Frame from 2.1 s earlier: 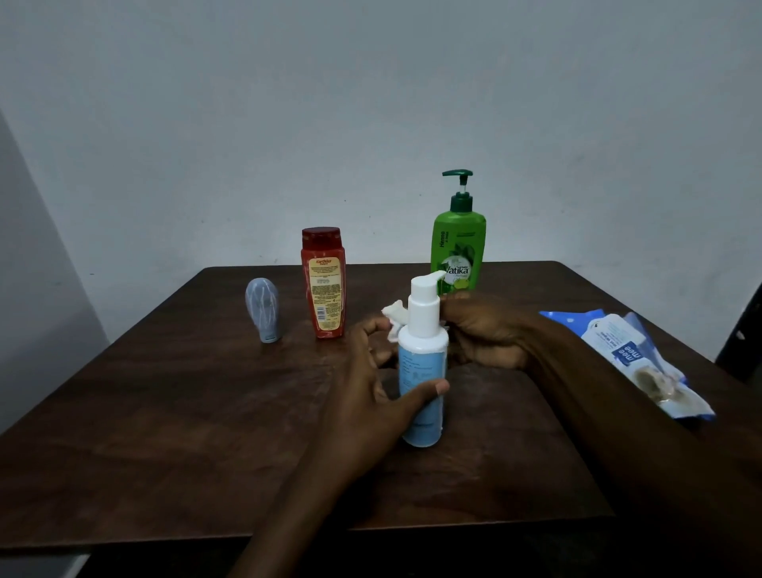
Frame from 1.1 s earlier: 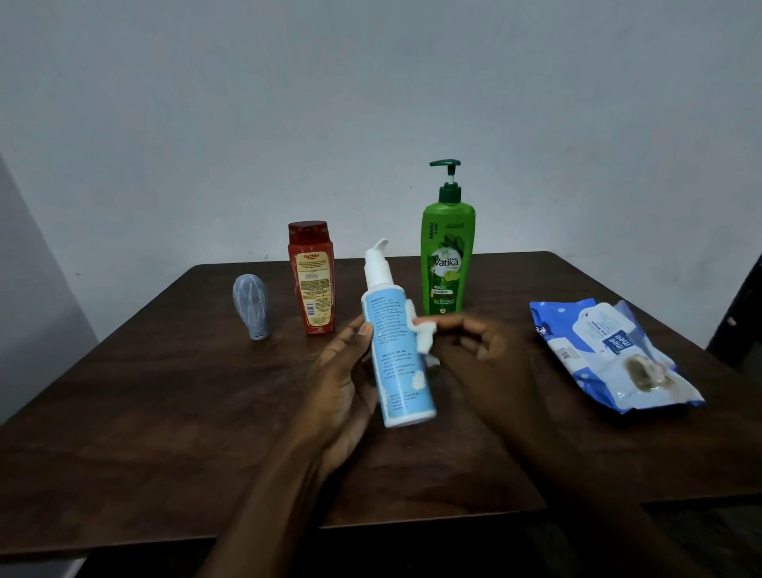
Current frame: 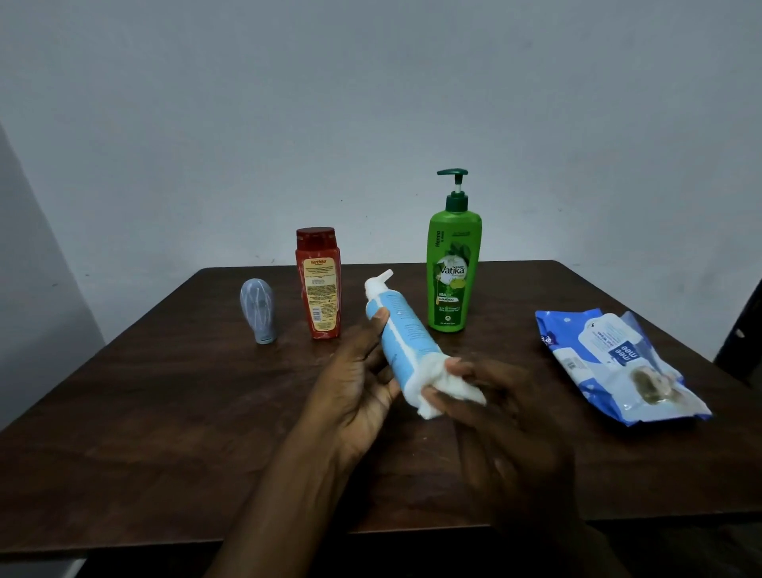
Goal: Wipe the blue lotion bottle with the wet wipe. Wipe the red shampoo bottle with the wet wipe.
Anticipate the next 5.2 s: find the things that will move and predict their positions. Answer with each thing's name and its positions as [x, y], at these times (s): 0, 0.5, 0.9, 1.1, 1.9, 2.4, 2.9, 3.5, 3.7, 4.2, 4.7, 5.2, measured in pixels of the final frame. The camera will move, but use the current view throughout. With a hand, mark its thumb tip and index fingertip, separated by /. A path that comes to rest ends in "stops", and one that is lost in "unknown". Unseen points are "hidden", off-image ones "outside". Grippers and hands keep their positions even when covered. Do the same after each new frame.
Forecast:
blue lotion pump bottle: [404, 335] [387, 323] [396, 318] [397, 314] [383, 285] [377, 278] stops
red shampoo bottle: [319, 284] [319, 284] [319, 284] [319, 284] [319, 284] [319, 284] [319, 289] [350, 365] [353, 363] [350, 363] [353, 372] [353, 371]
white wet wipe: [443, 384] [450, 352] [426, 330] [421, 325] [416, 323] [416, 324] [415, 324] [377, 317] [369, 319] [377, 431] [354, 301] [364, 335]
left hand: [392, 317]/[404, 323] [418, 320]/[387, 300] [392, 319]/[396, 299] [387, 328]/[385, 291] [390, 300]/[369, 274] [364, 266]/[352, 240] [327, 254]/[314, 243] [344, 285]/[352, 291] [346, 291]/[353, 295] [340, 291]/[345, 291] [335, 296]/[350, 302] [334, 295]/[349, 296]
right hand: [454, 385]/[441, 378] [448, 367]/[447, 336] [408, 349]/[413, 314] [407, 340]/[412, 308] [414, 329]/[413, 310] [413, 329]/[413, 309] [413, 326]/[412, 309] [384, 316]/[379, 284] [381, 315]/[369, 296] [378, 431]/[371, 411] [365, 295]/[359, 278] [373, 333]/[370, 316]

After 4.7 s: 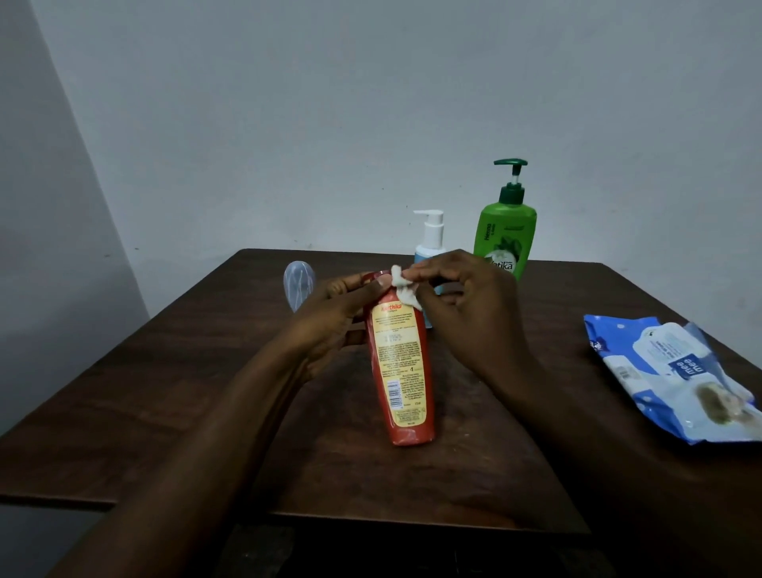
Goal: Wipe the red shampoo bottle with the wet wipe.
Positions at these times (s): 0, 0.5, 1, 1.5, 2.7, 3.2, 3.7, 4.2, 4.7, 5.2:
red shampoo bottle: [400, 360] [401, 359] [403, 329] [404, 353] [412, 343] [421, 340] [429, 340] [423, 339] [425, 340] [406, 337]
white wet wipe: [405, 288] [413, 323] [380, 361] [386, 300] [419, 369] [453, 360] [429, 293] [462, 376] [470, 398] [460, 391]
left hand: [384, 282]/[399, 289] [383, 281]/[398, 283] [393, 278]/[401, 278] [388, 278]/[395, 276] [379, 288]/[384, 282] [379, 282]/[389, 268] [387, 279]/[402, 263] [383, 281]/[398, 266] [423, 274]/[425, 276] [373, 266]/[397, 278]
right hand: [417, 282]/[412, 265] [423, 323]/[420, 305] [397, 384]/[380, 366] [400, 306]/[393, 292] [434, 385]/[420, 363] [460, 363]/[451, 346] [438, 287]/[436, 271] [468, 379]/[461, 364] [471, 391]/[463, 383] [476, 403]/[457, 390]

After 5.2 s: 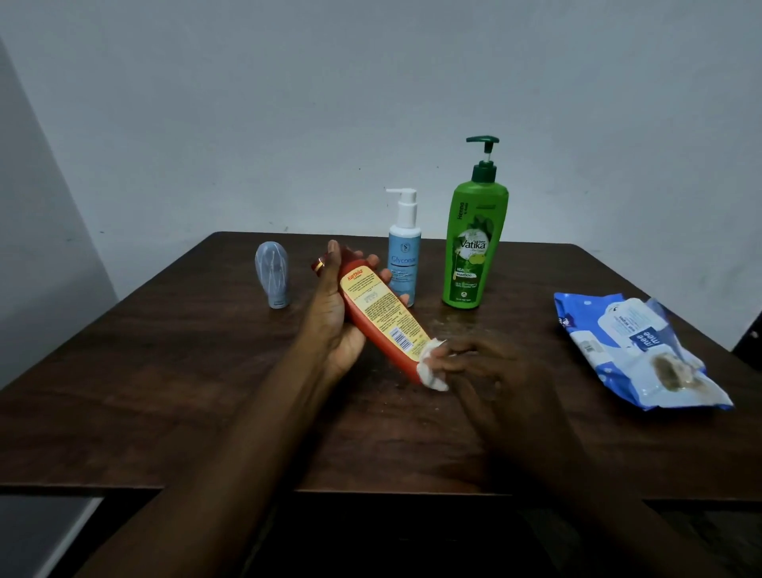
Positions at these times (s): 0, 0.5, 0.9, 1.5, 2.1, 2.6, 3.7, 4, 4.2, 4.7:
red shampoo bottle: [380, 316] [388, 306] [404, 321] [389, 329] [375, 326] [361, 346] [375, 334] [372, 331] [365, 319] [368, 319]
white wet wipe: [431, 366] [437, 355] [414, 328] [407, 322] [383, 360] [347, 291] [352, 288] [357, 314] [373, 355] [391, 345]
left hand: [344, 245]/[369, 256] [351, 228]/[384, 240] [362, 234]/[420, 252] [368, 232]/[404, 267] [373, 227]/[375, 247] [337, 255]/[364, 247] [343, 261]/[357, 245] [340, 257]/[354, 242] [337, 257]/[353, 243] [333, 257]/[350, 234]
right hand: [445, 377]/[428, 366] [450, 369]/[440, 349] [426, 333]/[422, 311] [416, 327]/[417, 303] [394, 364]/[388, 343] [360, 287]/[358, 266] [366, 283]/[354, 266] [377, 319]/[363, 304] [392, 360]/[376, 348] [406, 347]/[394, 328]

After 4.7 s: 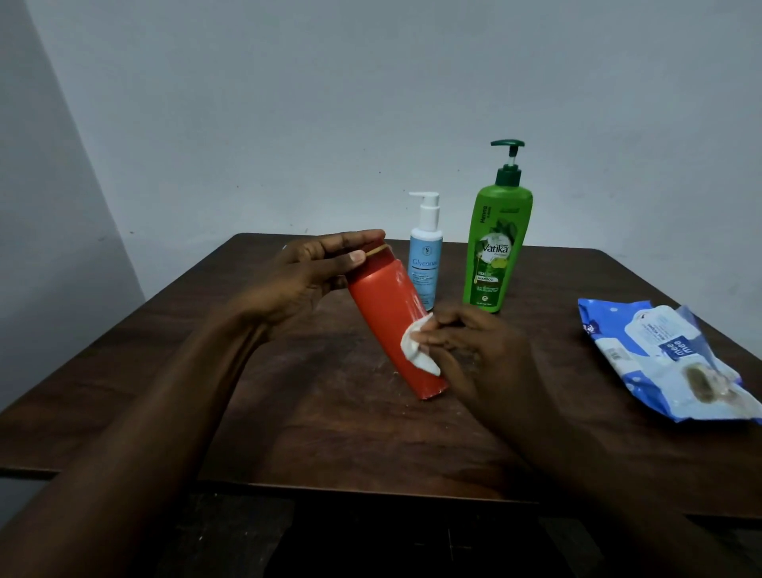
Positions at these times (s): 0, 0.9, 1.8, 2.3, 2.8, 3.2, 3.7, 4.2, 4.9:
red shampoo bottle: [394, 319] [397, 317] [406, 316] [393, 319] [384, 320] [390, 303] [407, 295] stops
white wet wipe: [417, 346] [432, 341] [418, 299] [433, 381] [448, 362] [447, 315] [490, 318] [465, 280] [479, 288]
left hand: [361, 258]/[378, 235] [359, 260]/[379, 236] [382, 255]/[387, 232] [370, 266]/[369, 247] [350, 271]/[355, 256] [348, 284]/[361, 281] [363, 283]/[379, 278] [369, 289]/[382, 285] [362, 285]/[374, 278]
right hand: [431, 348]/[421, 329] [442, 344]/[431, 326] [428, 295]/[421, 282] [444, 381]/[431, 375] [450, 357]/[441, 342] [467, 319]/[457, 298] [500, 318]/[503, 298] [491, 306]/[481, 270] [489, 287]/[494, 254]

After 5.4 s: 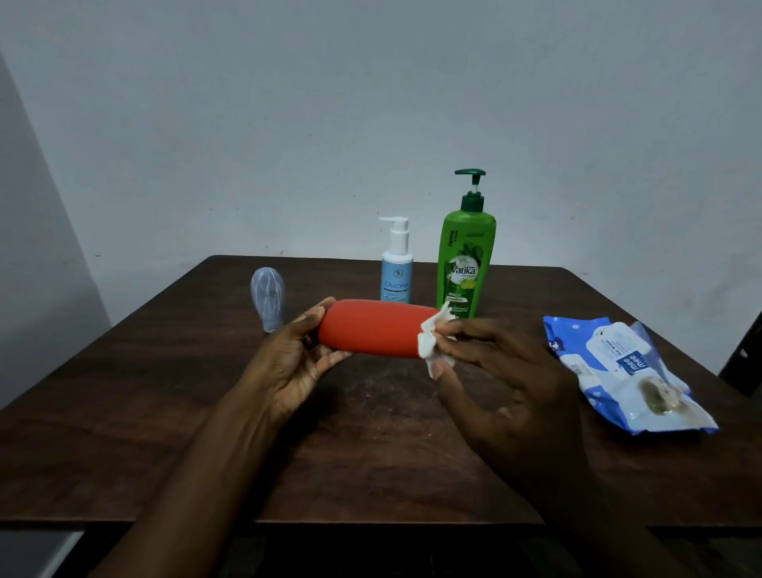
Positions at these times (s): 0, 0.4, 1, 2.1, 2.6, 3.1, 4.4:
red shampoo bottle: [374, 328] [374, 311] [378, 312] [412, 340] stops
white wet wipe: [435, 340] [450, 317] [453, 356] [443, 274] [400, 282] [416, 260] [427, 286]
left hand: [329, 314]/[339, 304] [327, 292]/[337, 277] [326, 264]/[322, 226] [417, 313]/[407, 276] [419, 311]/[411, 277] [415, 310]/[414, 278] [417, 326]/[396, 269]
right hand: [440, 360]/[442, 332] [457, 314]/[459, 292] [454, 356]/[448, 329] [442, 285]/[457, 251] [429, 297]/[425, 274] [437, 256]/[428, 241] [426, 299]/[439, 279]

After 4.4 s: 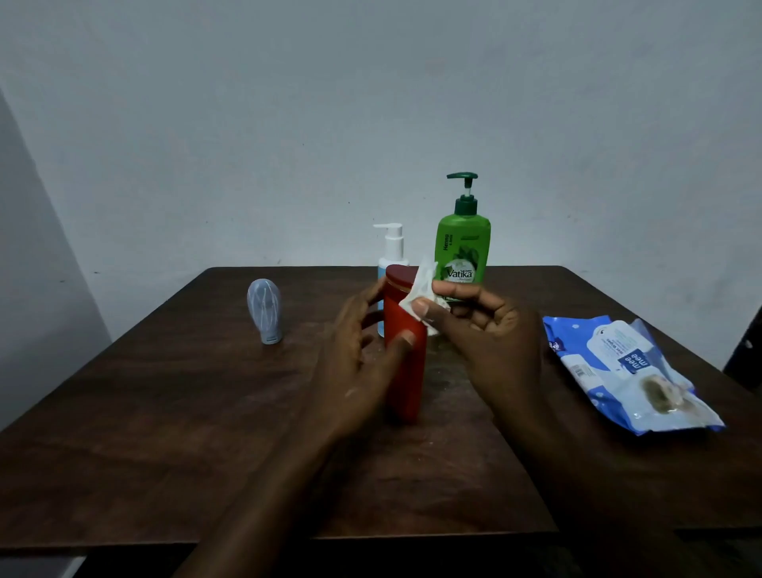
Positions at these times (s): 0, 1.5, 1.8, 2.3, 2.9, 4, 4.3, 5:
red shampoo bottle: [406, 346] [410, 344] [395, 343] [391, 362] [403, 359] [399, 351] [401, 353] [392, 352]
white wet wipe: [421, 294] [421, 263] [415, 299] [375, 297] [388, 312] [420, 343] [412, 297] [406, 422]
left hand: [414, 335]/[390, 277] [412, 332]/[410, 290] [389, 327]/[394, 303] [364, 308]/[387, 304] [359, 262]/[392, 281] [381, 293]/[394, 295] [380, 292]/[392, 291] [373, 297]/[381, 298]
right hand: [421, 308]/[434, 286] [422, 254]/[412, 260] [420, 299]/[423, 285] [392, 318]/[376, 300] [414, 326]/[398, 304] [434, 350]/[421, 336] [428, 299]/[418, 286] [426, 423]/[402, 417]

